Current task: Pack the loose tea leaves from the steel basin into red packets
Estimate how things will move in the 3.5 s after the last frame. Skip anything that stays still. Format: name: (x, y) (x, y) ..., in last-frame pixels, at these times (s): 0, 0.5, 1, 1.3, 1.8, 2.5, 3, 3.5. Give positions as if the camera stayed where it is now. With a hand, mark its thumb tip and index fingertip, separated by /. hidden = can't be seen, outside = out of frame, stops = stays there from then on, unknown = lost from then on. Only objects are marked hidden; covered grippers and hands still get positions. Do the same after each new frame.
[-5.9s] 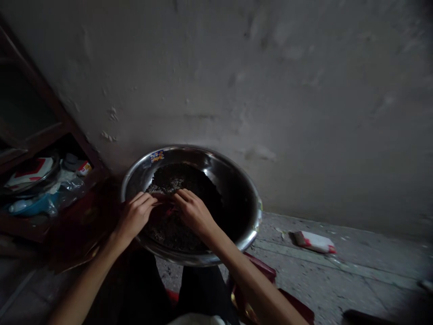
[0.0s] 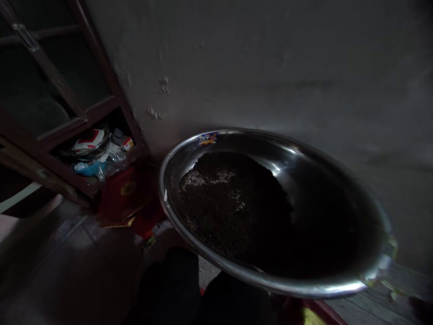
black and teal smartwatch: hidden hidden (169, 288) (187, 279) (188, 281) (210, 291) (209, 296) (203, 301)

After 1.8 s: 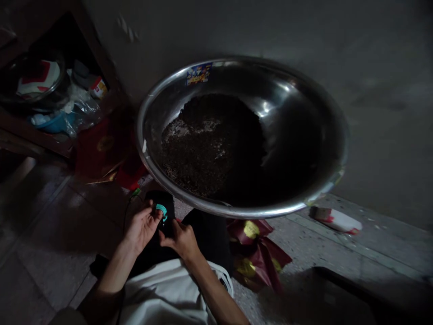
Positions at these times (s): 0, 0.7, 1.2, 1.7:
black and teal smartwatch: (164, 218) (182, 223) (180, 226) (175, 230)
left hand: (154, 208)/(152, 200) (163, 206)/(161, 202) (162, 205)/(160, 199) (183, 261)/(180, 214)
right hand: (160, 229)/(169, 232) (190, 217)/(174, 234) (189, 225)/(173, 236) (183, 225)/(167, 236)

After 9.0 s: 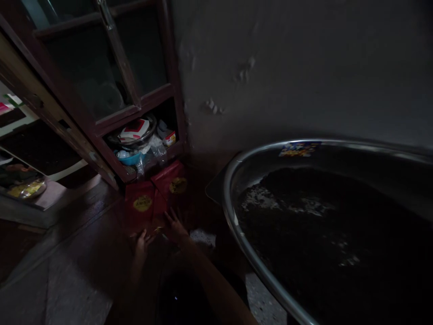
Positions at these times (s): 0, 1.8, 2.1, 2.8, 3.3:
red tea packet with gold label: (142, 208) (132, 275) (239, 301) (266, 307) (245, 298)
left hand: (147, 229)/(148, 226) (97, 304)/(97, 295) unknown
right hand: (163, 225)/(165, 212) (210, 294)/(204, 272) outside outside outside

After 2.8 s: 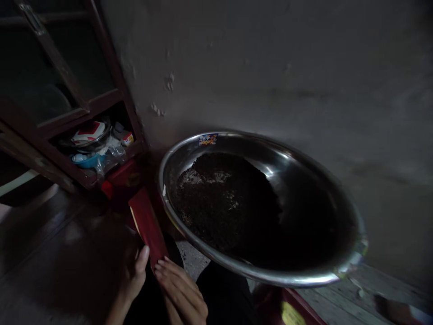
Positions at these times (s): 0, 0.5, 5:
red tea packet with gold label: (147, 227) (150, 234) (321, 79)
right hand: (168, 293)/(158, 277) (173, 281)/(166, 282) (241, 203)/(239, 204)

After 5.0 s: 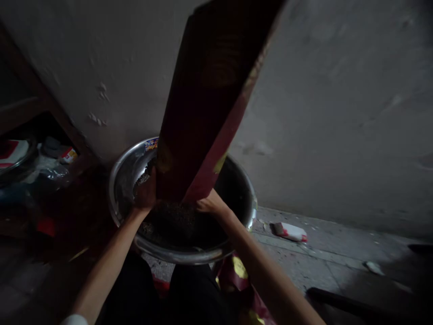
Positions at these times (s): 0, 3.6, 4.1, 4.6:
red tea packet with gold label: (206, 104) (167, 173) (171, 173) (165, 164)
left hand: (163, 187)/(155, 170) (146, 186)/(154, 178) (165, 184)/(168, 188) (145, 155)/(144, 162)
right hand: (186, 203)/(185, 204) (159, 189)/(156, 191) (174, 178)/(174, 175) (168, 172)/(168, 169)

